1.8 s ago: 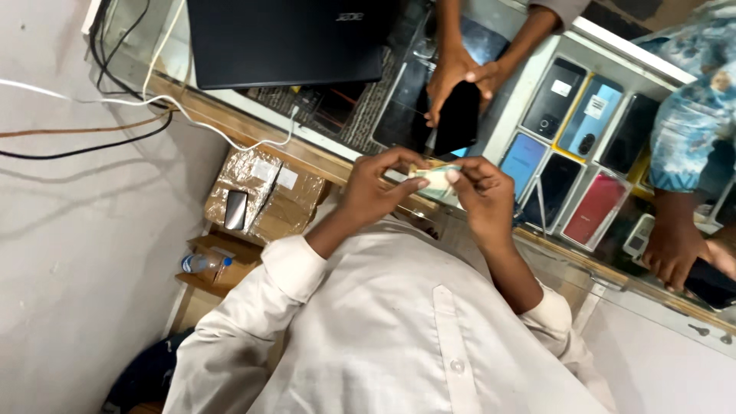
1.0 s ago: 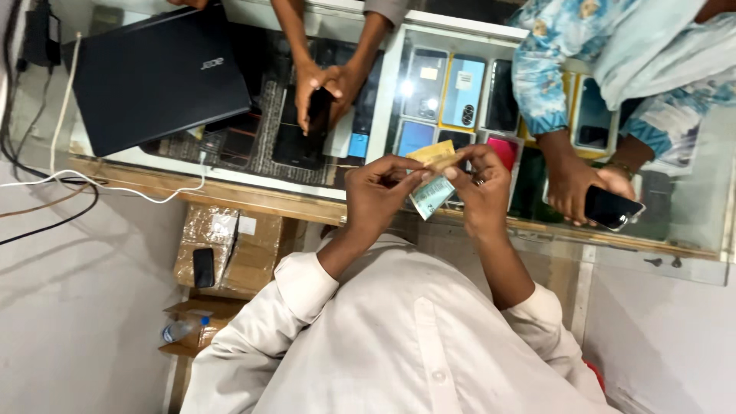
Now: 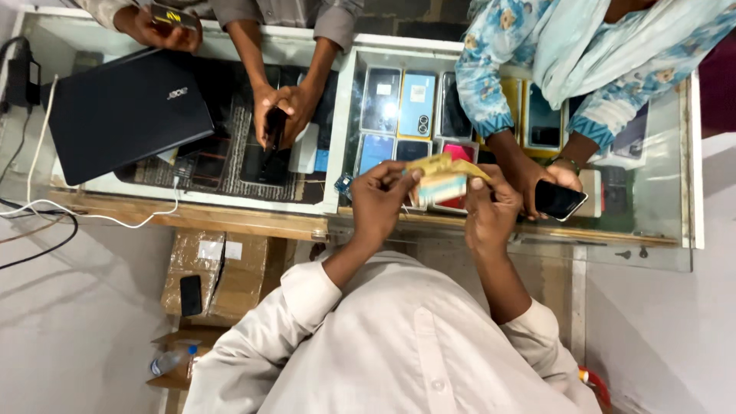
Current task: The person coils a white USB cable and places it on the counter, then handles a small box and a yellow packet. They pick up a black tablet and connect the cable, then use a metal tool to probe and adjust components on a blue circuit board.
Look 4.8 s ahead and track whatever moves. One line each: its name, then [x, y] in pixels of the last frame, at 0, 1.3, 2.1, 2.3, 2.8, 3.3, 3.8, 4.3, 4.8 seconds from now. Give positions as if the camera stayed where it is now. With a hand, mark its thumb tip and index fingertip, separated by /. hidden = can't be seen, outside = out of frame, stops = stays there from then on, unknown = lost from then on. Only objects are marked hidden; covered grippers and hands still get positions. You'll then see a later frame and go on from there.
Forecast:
bundle of banknotes: [443, 181] [350, 209] [340, 242] [339, 239] [323, 239] [280, 255] [287, 253] [304, 195] [301, 180]
left hand: [418, 174]/[415, 169] [345, 198]/[356, 195] [328, 237]/[322, 220] [335, 242]/[326, 218] [299, 228]/[311, 226] [268, 245]/[262, 235] [284, 241]/[275, 228] [299, 181]/[292, 171] [297, 170]/[289, 168]
right hand: [476, 177]/[469, 171] [453, 189]/[436, 171] [384, 218]/[393, 221] [389, 214]/[383, 211] [336, 232]/[331, 224] [275, 252]/[275, 231] [264, 241]/[274, 233] [297, 224]/[308, 210] [327, 241]/[330, 231]

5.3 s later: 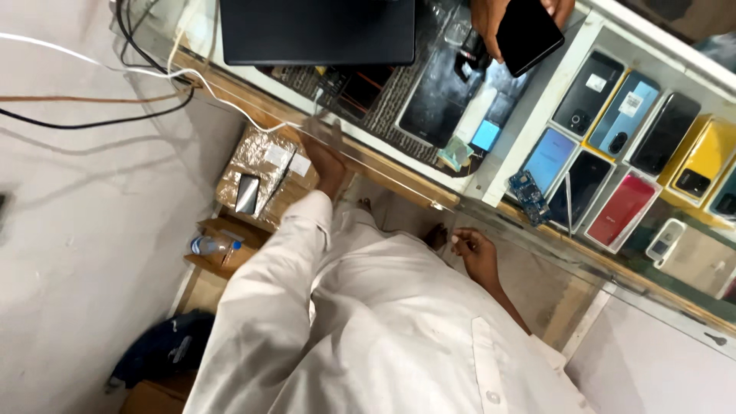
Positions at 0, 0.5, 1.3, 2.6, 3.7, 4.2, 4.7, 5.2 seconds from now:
white USB cable: [173, 75] [173, 75] [156, 154] [231, 97] [179, 120] [158, 128] [170, 114] [170, 114]
black keypad phone: [330, 83] [330, 80] [316, 172] [509, 121] outside hidden hidden hidden
left hand: [340, 103]/[327, 97] [338, 65]/[321, 62] [302, 192]/[298, 188] [466, 154]/[468, 154] [319, 180]/[316, 176] [290, 179]/[286, 171] [315, 157]/[303, 139] [404, 205]/[410, 202]
right hand: [444, 224]/[444, 219] [441, 216]/[439, 207] [402, 213]/[393, 200] [525, 122]/[512, 122] outside unknown

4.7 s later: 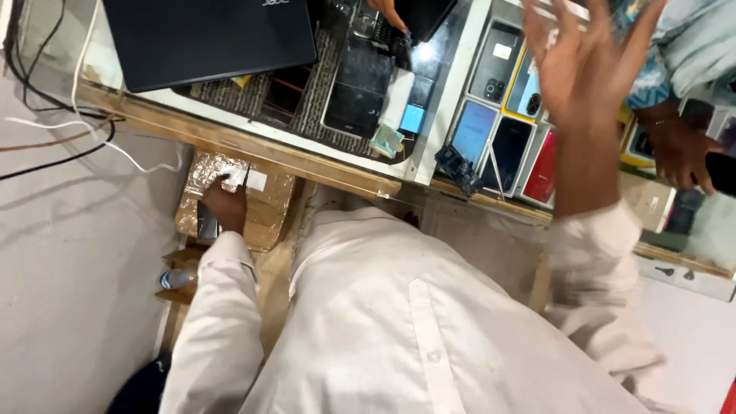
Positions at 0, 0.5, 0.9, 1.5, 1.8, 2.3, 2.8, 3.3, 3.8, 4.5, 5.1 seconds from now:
white USB cable: [101, 140] [101, 140] [101, 140] [101, 140] [101, 140] [7, 126] [3, 148] [20, 137] [24, 121] [8, 112] [73, 105]
black tablet: [357, 92] [357, 92] [357, 92] [357, 92] [357, 92] [357, 92] [359, 88] [368, 107] [363, 115] [360, 125] [338, 189]
left hand: [246, 169]/[230, 153] [346, 199]/[352, 195] [349, 204]/[355, 202] [301, 218]/[306, 207] [165, 167]/[143, 171] [156, 125]/[167, 129] [207, 171]/[214, 166] [194, 178]/[203, 175] [168, 176]/[180, 175] [169, 205]/[113, 198] [214, 185]/[219, 176]
right hand: outside [557, 189]/[515, 178] [496, 179]/[468, 173] [405, 211]/[389, 212] [335, 193]/[346, 179] [367, 110]/[386, 102] [366, 111]/[365, 114] [377, 119]/[390, 112] [363, 126]/[373, 112] [353, 135]/[357, 122] [337, 202]/[339, 189]

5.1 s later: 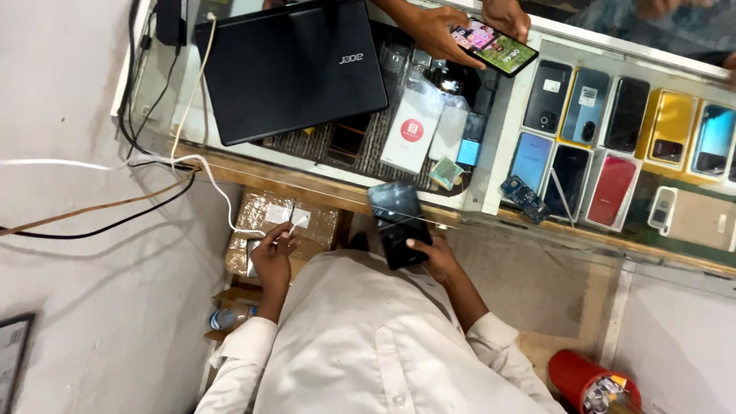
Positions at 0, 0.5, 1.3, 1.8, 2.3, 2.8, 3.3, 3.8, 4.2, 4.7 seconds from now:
white USB cable: [167, 160] [180, 180] [180, 178] [202, 190] [215, 180] [202, 170] [254, 145] [155, 157] [175, 195] [200, 222]
black tablet: [400, 223] [357, 251] [343, 212] [385, 186] [424, 197] [459, 219] [405, 220] [331, 166] [353, 165] [361, 166]
left hand: [286, 225]/[288, 217] [267, 228]/[283, 216] [344, 215]/[343, 210] [386, 199]/[384, 185] [418, 207]/[421, 191] [444, 235]/[435, 217] [398, 235]/[388, 220] [298, 181]/[326, 159] [323, 173]/[353, 155] [329, 174]/[357, 156]
right hand: [403, 236]/[400, 223] [373, 267]/[373, 256] [371, 243]/[369, 229] [429, 209]/[413, 198] [433, 178]/[414, 176] [456, 138]/[434, 133] [519, 146]/[502, 130] [426, 222]/[428, 202] [424, 235]/[430, 215] [434, 221]/[424, 208]

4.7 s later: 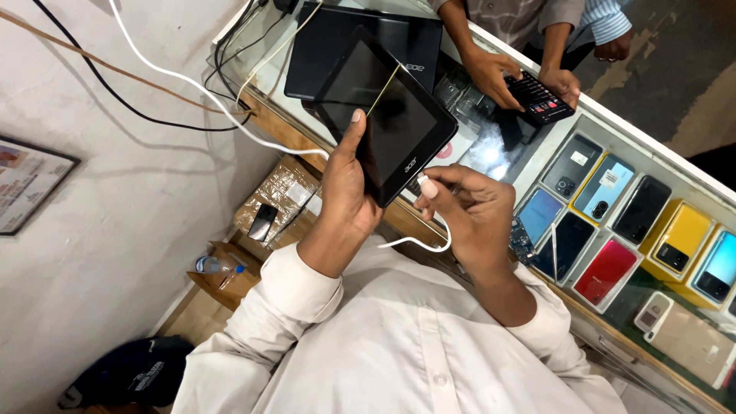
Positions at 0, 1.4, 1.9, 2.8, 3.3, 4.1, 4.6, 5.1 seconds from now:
white USB cable: [241, 127] [211, 126] [193, 86] [223, 129] stops
black tablet: [384, 115] [354, 143] [349, 89] [347, 75] stops
blue circuit board: [520, 239] [520, 239] [520, 239] [520, 239] [520, 239] [518, 250] [522, 233] [603, 254]
metal tweezers: [553, 250] [553, 250] [553, 250] [553, 250] [553, 250] [553, 246] [603, 274] [711, 292]
left hand: [357, 112]/[384, 113] [352, 133]/[352, 133] [355, 75]/[342, 83] [355, 73]/[316, 58] [380, 97]/[363, 102] [496, 250]/[522, 234] [520, 245]/[521, 233] [591, 241]/[598, 247]
right hand: [425, 184]/[422, 174] [438, 230]/[440, 219] [460, 259]/[461, 248] [439, 238]/[442, 229] [460, 246]/[466, 241] [546, 267]/[551, 251] [605, 276]/[614, 266] [685, 294]/[696, 294]

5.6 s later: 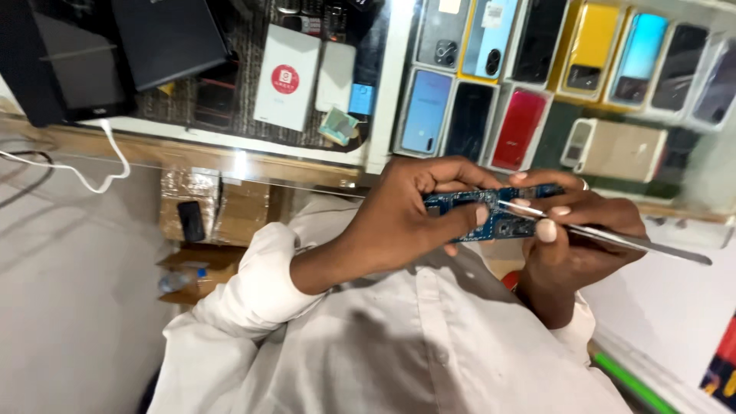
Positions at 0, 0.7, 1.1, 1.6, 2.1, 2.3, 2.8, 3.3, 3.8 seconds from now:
blue circuit board: [489, 214] [660, 253] [672, 251] [671, 230] [665, 230] [668, 234] [663, 238] stops
metal tweezers: [604, 233] outside outside outside outside outside outside outside outside
left hand: [482, 212]/[495, 194] [642, 261]/[650, 227] [652, 253]/[662, 226] [653, 233]/[660, 205] [650, 232]/[653, 206] [653, 233]/[659, 207] [647, 238]/[652, 210] stops
right hand: [555, 215]/[567, 214] [679, 258]/[705, 244] [676, 231]/[710, 238] [672, 214]/[713, 219] [665, 213]/[706, 212] [668, 213]/[702, 216] [663, 221]/[702, 224] [667, 216]/[702, 221] [666, 215]/[700, 217]

